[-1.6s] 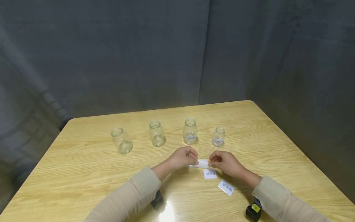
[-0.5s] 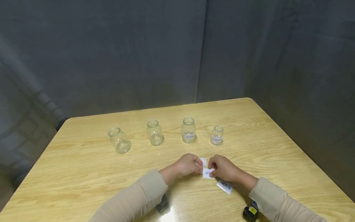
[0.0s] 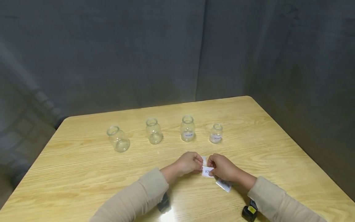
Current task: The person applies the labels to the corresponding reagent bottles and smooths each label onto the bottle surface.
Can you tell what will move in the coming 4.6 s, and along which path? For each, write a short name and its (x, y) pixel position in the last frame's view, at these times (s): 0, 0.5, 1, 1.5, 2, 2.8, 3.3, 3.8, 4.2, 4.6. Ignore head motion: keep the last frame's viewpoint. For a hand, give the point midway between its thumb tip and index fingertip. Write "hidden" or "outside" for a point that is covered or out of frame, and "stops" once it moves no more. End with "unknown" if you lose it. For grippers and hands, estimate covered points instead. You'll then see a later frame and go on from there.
white printed label: (208, 172) (207, 166) (203, 158) (199, 153) (196, 152) (193, 154) (191, 155) (189, 155) (189, 155) (191, 158)
left hand: (205, 168) (205, 167) (201, 157) (194, 151) (191, 151) (189, 153) (186, 154) (187, 154) (191, 156) (185, 156)
right hand: (212, 173) (212, 165) (207, 157) (199, 152) (196, 150) (193, 152) (192, 153) (192, 154) (191, 156) (192, 158)

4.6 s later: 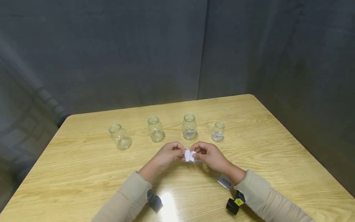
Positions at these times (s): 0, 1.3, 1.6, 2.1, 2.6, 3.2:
white printed label: (192, 156) (186, 154) (184, 154) (178, 153) (170, 146) (161, 141)
blank white label backing paper: (187, 155) (172, 161) stops
left hand: (187, 154) (172, 158) (172, 158) (173, 154) (167, 147) (158, 142)
right hand: (194, 156) (190, 152) (186, 150) (179, 148) (174, 144) (166, 140)

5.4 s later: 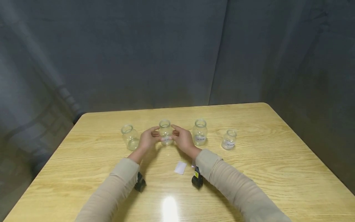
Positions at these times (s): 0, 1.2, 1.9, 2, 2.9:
left hand: (162, 134) (163, 136) (162, 135) (162, 134) (162, 145)
right hand: (172, 132) (172, 133) (171, 132) (171, 133) (182, 143)

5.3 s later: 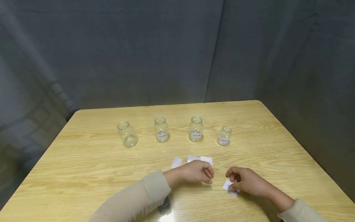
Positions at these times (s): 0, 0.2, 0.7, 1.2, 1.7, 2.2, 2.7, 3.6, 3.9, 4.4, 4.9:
white printed label: (231, 187) (230, 187) (230, 188) (230, 187) (230, 185) (223, 168) (217, 157) (204, 152) (202, 153) (200, 153) (199, 153)
left hand: (215, 182) (217, 182) (222, 183) (227, 184) (229, 187) (222, 170) (215, 156) (199, 149) (198, 151) (196, 152) (195, 153)
right hand: (229, 185) (231, 189) (235, 191) (235, 191) (234, 187) (226, 169) (220, 158) (206, 151) (204, 152) (202, 152) (201, 152)

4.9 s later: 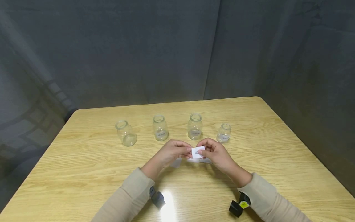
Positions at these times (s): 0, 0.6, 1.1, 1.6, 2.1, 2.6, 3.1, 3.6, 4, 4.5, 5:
white printed label: (198, 152) (194, 150) (192, 151) (192, 151) (186, 154) (187, 150) (181, 151) (174, 153) (166, 151) (154, 148) (143, 145)
blank white label backing paper: hidden hidden hidden hidden (180, 152) (175, 152) (173, 155) (176, 159) (176, 159) hidden hidden
left hand: (194, 151) (190, 149) (193, 150) (190, 151) (179, 150) (171, 151) (171, 153) (169, 152) (162, 151) (150, 149) (138, 146)
right hand: (200, 151) (200, 147) (194, 152) (194, 152) (189, 157) (192, 151) (185, 149) (176, 149) (169, 148) (158, 148) (148, 143)

